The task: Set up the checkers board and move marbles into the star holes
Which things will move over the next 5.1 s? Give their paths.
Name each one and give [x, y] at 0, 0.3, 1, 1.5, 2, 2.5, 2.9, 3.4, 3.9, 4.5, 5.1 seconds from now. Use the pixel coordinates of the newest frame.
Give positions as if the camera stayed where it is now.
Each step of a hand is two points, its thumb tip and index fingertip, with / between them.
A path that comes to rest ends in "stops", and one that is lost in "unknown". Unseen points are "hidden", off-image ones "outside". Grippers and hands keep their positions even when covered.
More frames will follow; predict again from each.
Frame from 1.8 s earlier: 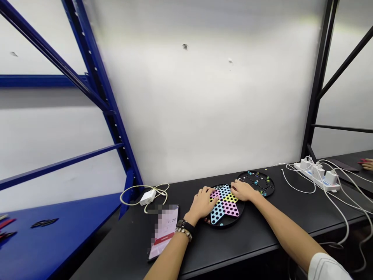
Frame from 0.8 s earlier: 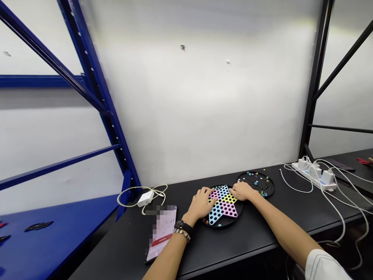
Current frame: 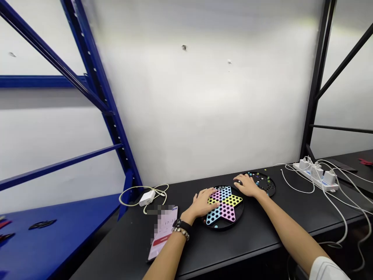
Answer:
round checkers board with colorful star: [222, 205] [221, 205] [219, 204] [218, 204] [220, 205] [220, 205] [220, 206] [220, 206] [220, 205] [217, 208] [215, 209]
left hand: [219, 203]/[217, 191] [217, 203]/[213, 189] [213, 196]/[214, 190] stops
right hand: [235, 183]/[234, 181] [228, 192]/[229, 189] [225, 190]/[225, 188] [225, 187]/[225, 191] [228, 188]/[231, 194] [233, 174]/[236, 185] [238, 178]/[241, 181] [225, 188]/[233, 195] [241, 175]/[245, 181] [225, 192]/[223, 189] [219, 194]/[221, 191]

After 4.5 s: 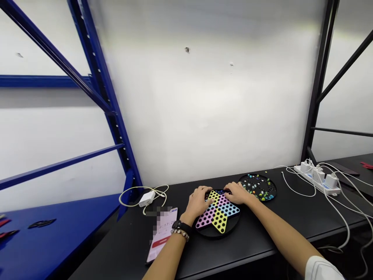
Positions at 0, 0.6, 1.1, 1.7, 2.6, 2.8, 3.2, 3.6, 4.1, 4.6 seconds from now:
round checkers board with colorful star: [217, 210] [215, 212] [215, 213] [215, 214] [215, 215] stops
left hand: [211, 199]/[212, 190] [212, 198]/[213, 194] [212, 198]/[213, 194] [212, 199]/[214, 194] [215, 198]/[216, 195] stops
right hand: [225, 194]/[223, 192] [220, 196]/[221, 193] [219, 193]/[221, 195] [221, 193]/[225, 201] [239, 178]/[244, 188] [240, 177]/[244, 184] [222, 196]/[224, 197] [220, 196]/[229, 204] [243, 179]/[246, 184] [221, 198]/[217, 194]

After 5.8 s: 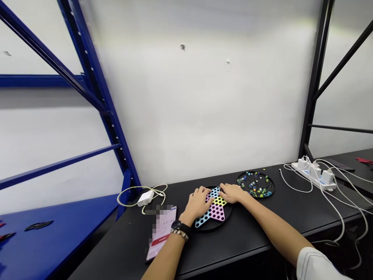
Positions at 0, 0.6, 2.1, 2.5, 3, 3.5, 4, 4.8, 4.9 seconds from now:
round checkers board with colorful star: [210, 206] [210, 207] [211, 208] [206, 200] stops
left hand: [212, 197]/[212, 192] [213, 198]/[213, 192] [214, 202]/[211, 191] [217, 199]/[214, 189] [218, 200]/[214, 189] [220, 197]/[219, 190] [220, 197]/[221, 192] stops
right hand: [219, 193]/[220, 190] [220, 191]/[225, 197] [224, 189]/[224, 188] [216, 198]/[215, 187] [215, 198]/[215, 188] [247, 180]/[247, 182] [246, 182]/[247, 182] [241, 179]/[243, 176] [241, 178]/[243, 178]

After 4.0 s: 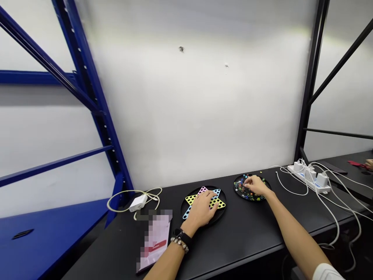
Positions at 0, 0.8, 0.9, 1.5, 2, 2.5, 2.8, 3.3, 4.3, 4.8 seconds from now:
right hand: [243, 185]/[244, 185] [239, 182]/[241, 179] [238, 181]/[240, 181] [240, 181]/[243, 184] [241, 183]/[242, 183] [252, 166]/[251, 171] [249, 168]/[247, 172] [246, 176]/[245, 178] [249, 178]/[252, 179] [252, 189]/[252, 189]

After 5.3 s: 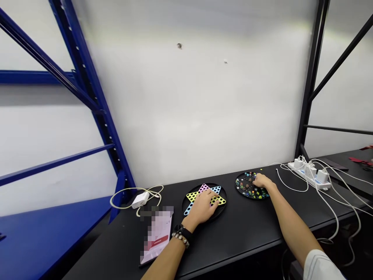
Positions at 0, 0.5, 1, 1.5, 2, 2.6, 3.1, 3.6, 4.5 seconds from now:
handful of blue marbles: hidden [258, 173] [261, 173] [265, 172] [268, 172] hidden hidden hidden hidden

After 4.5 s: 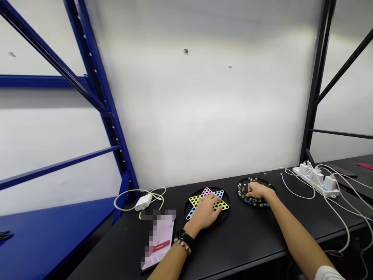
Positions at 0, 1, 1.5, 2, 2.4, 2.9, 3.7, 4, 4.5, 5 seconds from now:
handful of blue marbles: hidden hidden [259, 179] hidden hidden hidden [225, 199] stops
right hand: [247, 196]/[249, 193] [250, 205]/[250, 204] [254, 170]/[254, 174] [222, 177]/[227, 187] [219, 183]/[223, 193] [216, 189]/[218, 196] [252, 173]/[251, 179] [254, 179]/[252, 181] [265, 185]/[260, 177] [250, 180]/[247, 176]

